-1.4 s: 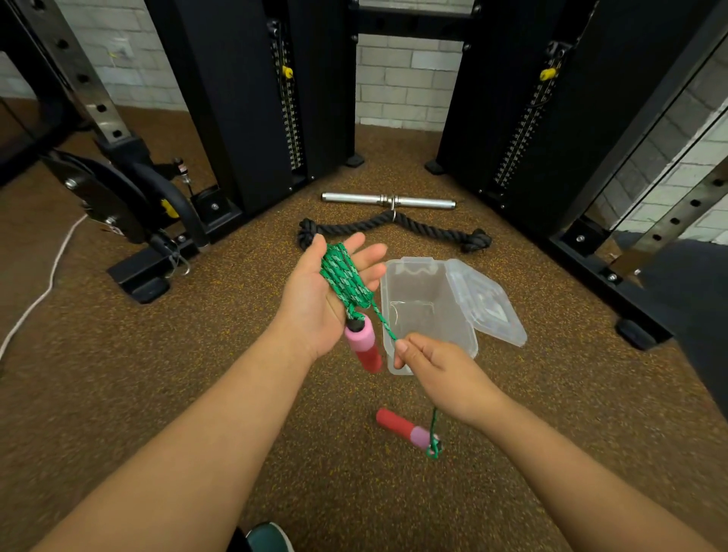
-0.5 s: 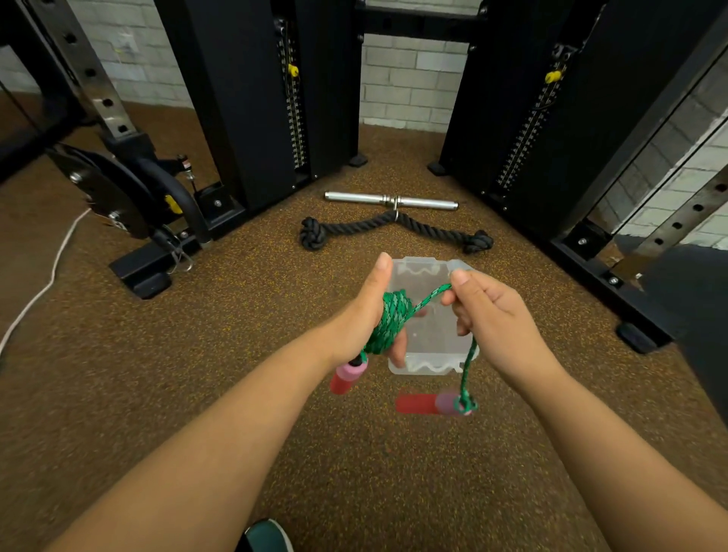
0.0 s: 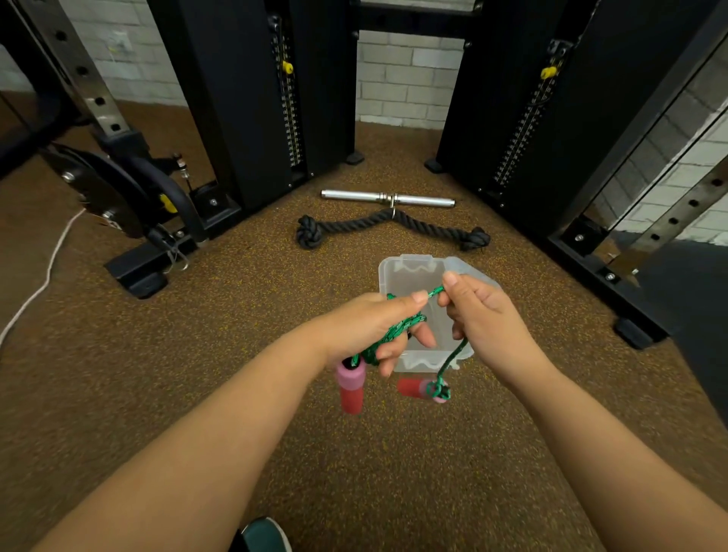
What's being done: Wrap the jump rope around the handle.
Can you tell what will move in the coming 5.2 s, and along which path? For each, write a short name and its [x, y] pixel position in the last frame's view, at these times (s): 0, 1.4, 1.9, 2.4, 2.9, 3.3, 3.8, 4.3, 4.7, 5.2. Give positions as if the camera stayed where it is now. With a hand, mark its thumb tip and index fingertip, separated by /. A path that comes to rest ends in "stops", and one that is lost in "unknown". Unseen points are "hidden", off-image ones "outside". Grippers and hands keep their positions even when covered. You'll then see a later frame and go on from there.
green jump rope with red and pink handles: [384, 339] [375, 327] [399, 366] [407, 355] [407, 354] [418, 359] [429, 336] [431, 334] [429, 331] [436, 383]
left hand: [427, 294]/[427, 346] [380, 246]/[424, 326] [416, 252]/[448, 353] [432, 333]/[429, 331] [432, 335]/[443, 327] [428, 365]/[459, 359] [451, 360]/[463, 342] [442, 351]/[453, 342] [452, 292]/[462, 327] [430, 318]/[449, 326]
right hand: [445, 273]/[436, 306] [400, 304]/[405, 332] [429, 282]/[384, 305] [413, 340]/[394, 326] [421, 337]/[407, 337] [435, 341]/[420, 341] [440, 337]/[419, 326] [439, 337]/[422, 325] [388, 360]/[415, 288] [410, 360]/[392, 339]

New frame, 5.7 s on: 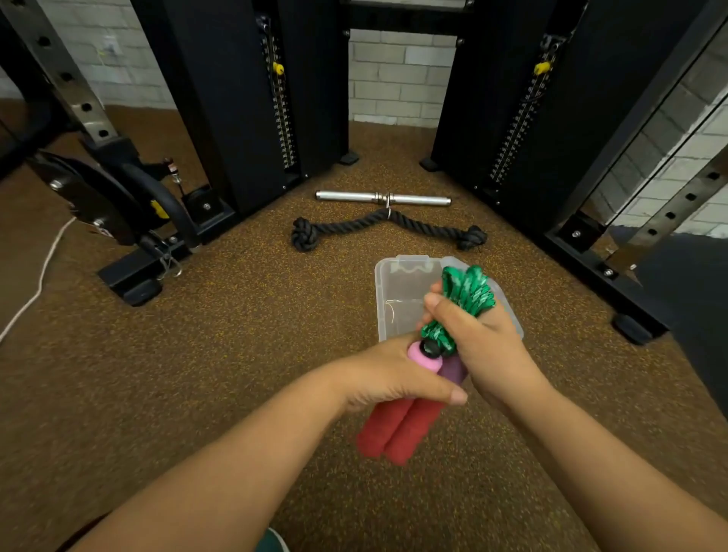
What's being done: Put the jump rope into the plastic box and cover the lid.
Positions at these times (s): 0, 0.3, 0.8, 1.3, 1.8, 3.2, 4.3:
green jump rope with red and pink handles: [438, 347] [466, 337] [434, 258] [411, 288] [420, 284] [415, 305] [397, 328]
clear plastic box lid: [507, 307] [507, 307] [507, 307] [507, 307] [507, 307] [478, 277] [466, 259]
left hand: [463, 405]/[463, 373] [463, 422]/[465, 401] [435, 329]/[428, 311] [425, 335]/[410, 304] [416, 311]/[408, 297] [436, 327]/[428, 306] [411, 301]/[408, 293]
right hand: [425, 295]/[425, 295] [471, 282]/[474, 280] [433, 220]/[435, 214] [411, 276]/[410, 273] [413, 269]/[410, 264] [506, 313]/[510, 321] [483, 300]/[479, 284]

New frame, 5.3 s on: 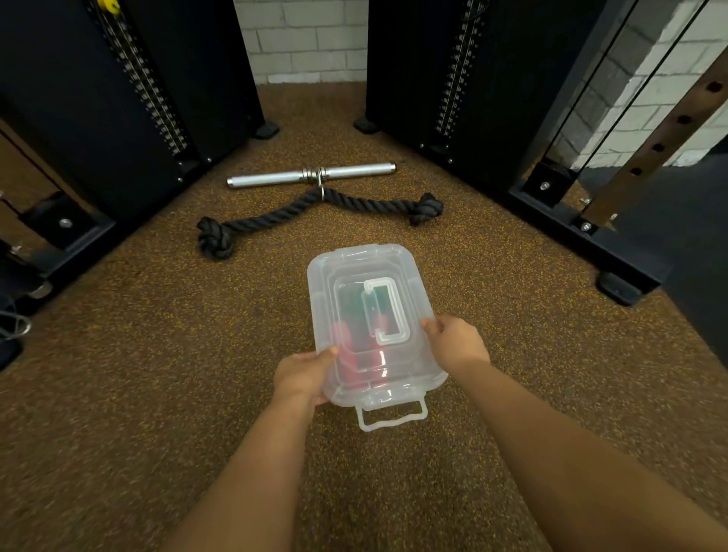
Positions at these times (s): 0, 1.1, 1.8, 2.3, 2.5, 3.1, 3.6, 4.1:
clear plastic box lid: [374, 322] [348, 367] [344, 359] [347, 354] stops
left hand: [338, 350]/[331, 358] [383, 458]/[328, 369] [383, 443]/[340, 368] [338, 292]/[322, 263] [332, 264]/[316, 282] [353, 277]/[337, 271] [339, 278]/[328, 264] [320, 379]/[281, 356]
right hand: [430, 318]/[431, 331] [402, 372]/[402, 412] [398, 364]/[427, 330] [350, 362]/[357, 321] stops

